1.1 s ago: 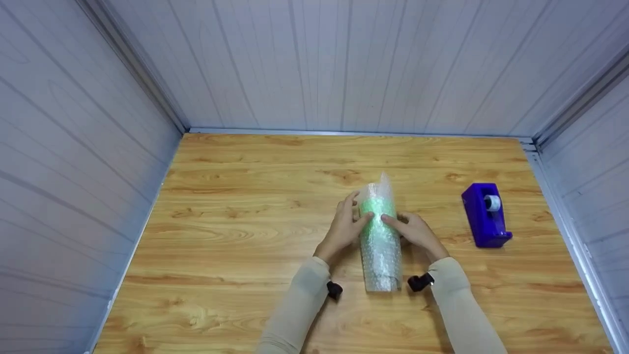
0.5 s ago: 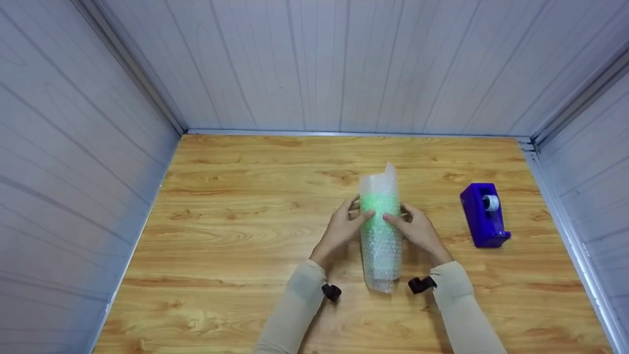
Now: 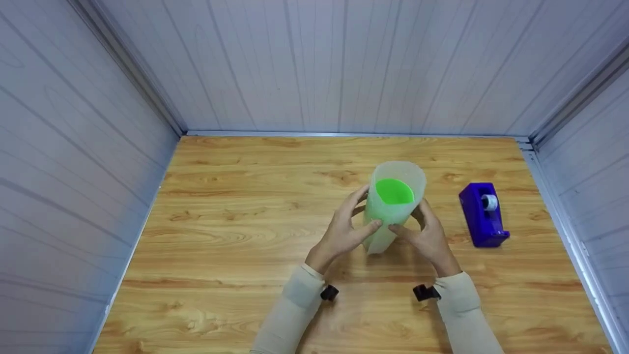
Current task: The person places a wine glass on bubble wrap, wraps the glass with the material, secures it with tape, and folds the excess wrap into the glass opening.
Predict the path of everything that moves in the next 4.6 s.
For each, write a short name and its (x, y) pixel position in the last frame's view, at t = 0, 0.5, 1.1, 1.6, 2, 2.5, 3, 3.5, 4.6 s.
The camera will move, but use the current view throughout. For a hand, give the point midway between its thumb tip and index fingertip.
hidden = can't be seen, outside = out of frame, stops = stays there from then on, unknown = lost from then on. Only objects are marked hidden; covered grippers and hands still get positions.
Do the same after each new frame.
green cup in bubble wrap: (390, 208) (394, 210) (394, 214) (391, 220) stops
left hand: (374, 200) (378, 204) (378, 209) (382, 217) (384, 220) (388, 224) (387, 225) (385, 221) (393, 217)
right hand: (395, 205) (400, 209) (407, 215) (401, 223) (401, 226) stops

